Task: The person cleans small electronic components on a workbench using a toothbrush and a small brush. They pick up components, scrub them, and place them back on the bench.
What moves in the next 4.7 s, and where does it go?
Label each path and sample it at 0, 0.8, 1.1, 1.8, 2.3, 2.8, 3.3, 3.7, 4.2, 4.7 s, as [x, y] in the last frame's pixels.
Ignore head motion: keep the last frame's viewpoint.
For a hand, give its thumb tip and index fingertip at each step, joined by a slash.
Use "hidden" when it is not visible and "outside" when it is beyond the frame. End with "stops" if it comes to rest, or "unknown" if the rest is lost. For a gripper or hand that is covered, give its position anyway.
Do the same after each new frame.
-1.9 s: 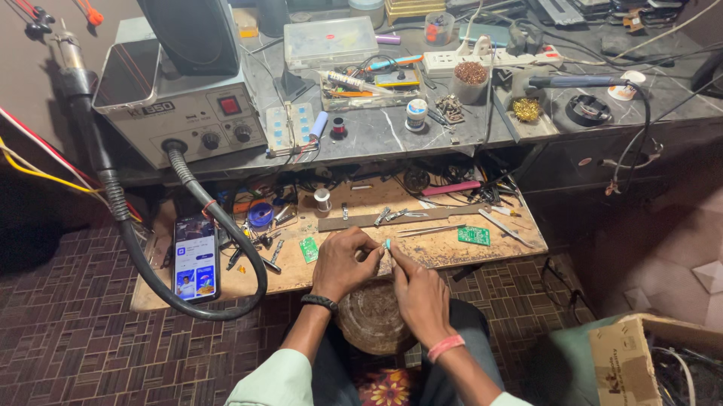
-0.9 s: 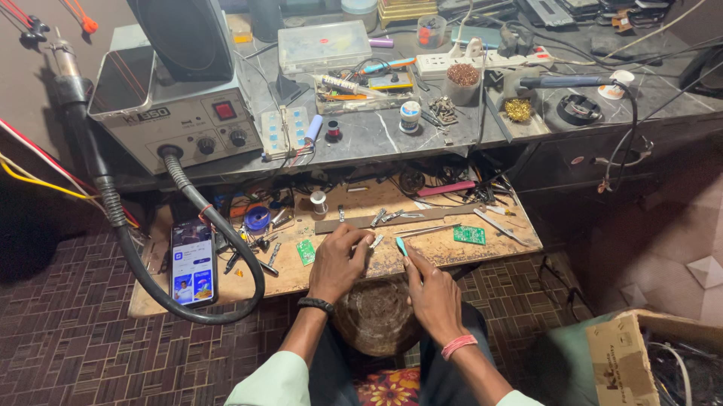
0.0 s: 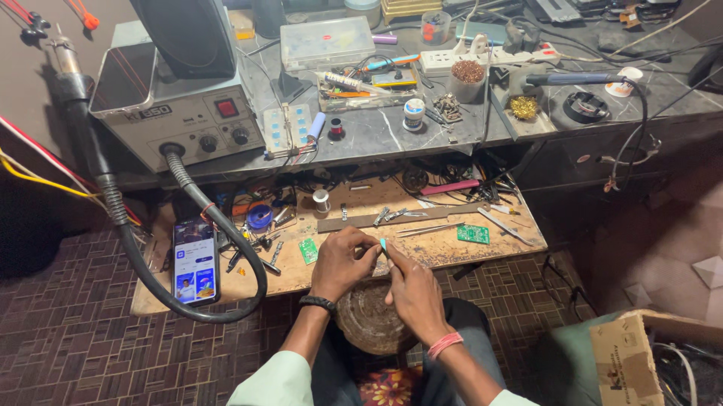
teal and white toothbrush: [391, 259] [405, 257] [406, 257] [405, 258] [389, 260] [392, 252] [393, 268] [394, 257] [402, 246] [399, 247]
small silvery circuit strip: [380, 248] [374, 245] [370, 245] [374, 243] [375, 246] [379, 242] [380, 241] [376, 244] [381, 239] [369, 217]
left hand: [378, 247]/[376, 245] [368, 240]/[377, 227] [369, 251]/[377, 240] [369, 244]/[367, 233] [369, 246]/[369, 245] [372, 247]/[370, 245] [371, 247]/[369, 243] [371, 247]/[368, 240] [371, 244]/[367, 241] [360, 231]/[361, 218]
right hand: [393, 262]/[386, 240] [406, 262]/[400, 238] [406, 260]/[400, 237] [406, 261]/[399, 237] [390, 264]/[384, 238] [395, 255]/[389, 237] [393, 268]/[386, 249] [395, 259]/[391, 238] [402, 248]/[398, 230] [400, 251]/[397, 232]

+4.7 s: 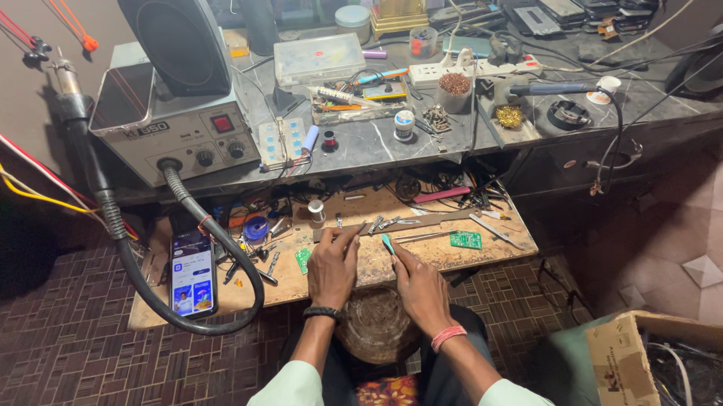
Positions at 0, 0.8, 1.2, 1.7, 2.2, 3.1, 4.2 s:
small silvery circuit strip: [339, 220] [339, 220] [339, 220] [341, 222] [363, 250] [373, 253] [373, 253]
left hand: [356, 241]/[356, 229] [363, 241]/[359, 238] [353, 237]/[340, 219] [347, 237]/[343, 223] [355, 249]/[359, 241] [369, 255]/[369, 251] [370, 254]/[368, 252]
right hand: [396, 261]/[392, 241] [397, 260]/[392, 240] [395, 260]/[391, 241] [397, 260]/[392, 240] [396, 258]/[392, 238] [401, 264]/[399, 258] [394, 268]/[388, 250]

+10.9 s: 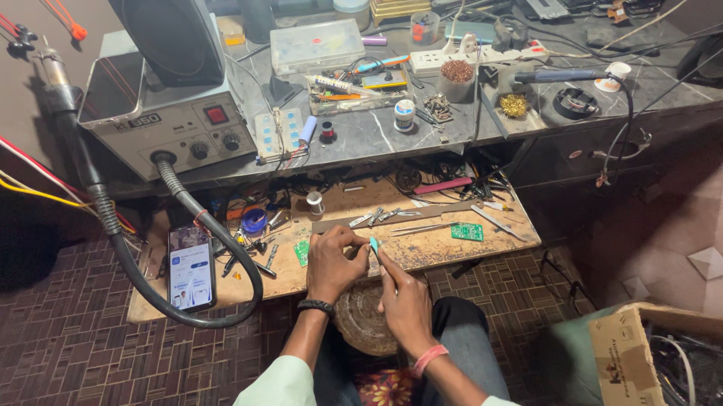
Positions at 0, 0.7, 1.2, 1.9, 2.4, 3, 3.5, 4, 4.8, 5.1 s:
teal and white toothbrush: [381, 262] [383, 265] [380, 264] [382, 264] [381, 266] [383, 269] [383, 268] [382, 267] [419, 259] [417, 256]
right hand: [385, 271]/[380, 250] [385, 272]/[382, 252] [383, 272]/[379, 253] [385, 270]/[382, 250] [385, 277]/[383, 256] [386, 279]/[383, 258] [384, 278]/[382, 257] [386, 273]/[382, 253] [421, 267]/[411, 258] [422, 262]/[416, 254]

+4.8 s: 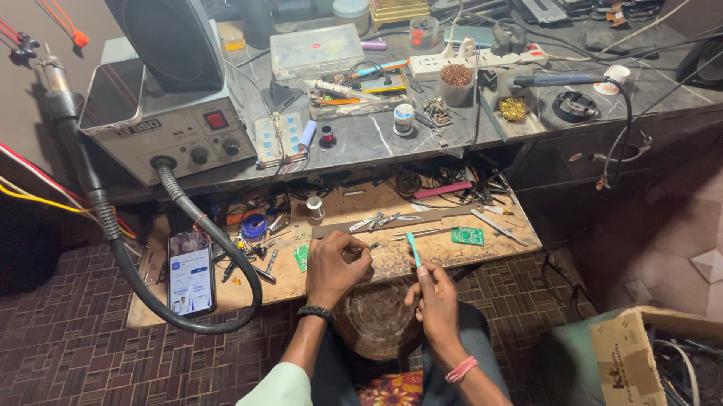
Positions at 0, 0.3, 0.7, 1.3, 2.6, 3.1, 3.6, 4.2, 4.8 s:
teal and white toothbrush: [419, 263] [417, 259] [415, 245] [436, 216] [442, 212] stops
pink-handled tool: [443, 189] [443, 189] [443, 189] [443, 189] [423, 231] [434, 229] stops
left hand: [366, 251]/[363, 250] [365, 248]/[365, 245] [368, 251]/[365, 249] [366, 249]/[364, 248] [364, 252]/[366, 244] [366, 255]/[364, 235] [374, 250]/[368, 247] [372, 253]/[369, 248] [366, 253]/[364, 246]
right hand: [421, 270]/[411, 262] [422, 265]/[416, 257] [418, 251]/[421, 242] [448, 203]/[442, 189] [431, 232]/[427, 230] [428, 223]/[415, 228] [407, 226]/[400, 222] [398, 236]/[399, 236] [399, 237]/[398, 233]

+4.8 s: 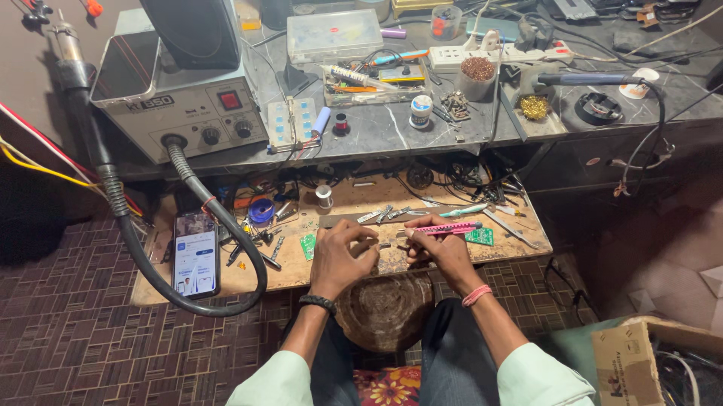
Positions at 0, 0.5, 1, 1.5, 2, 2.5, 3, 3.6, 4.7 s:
pink-handled tool: [441, 229] [442, 230] [442, 229] [442, 228] [437, 228] [428, 235] stops
small silvery circuit strip: [368, 217] [368, 217] [368, 217] [374, 231] [386, 240] stops
small silvery circuit strip: [382, 245] [336, 224] [344, 217] stops
left hand: [374, 248]/[372, 240] [342, 221]/[337, 225] [360, 223]/[352, 211] [363, 235]/[362, 230] [379, 244]/[380, 240] stops
right hand: [409, 233]/[408, 229] [410, 232]/[410, 231] [411, 231]/[410, 230] [413, 230]/[411, 230] [405, 235]/[405, 229] [399, 243]/[397, 238] stops

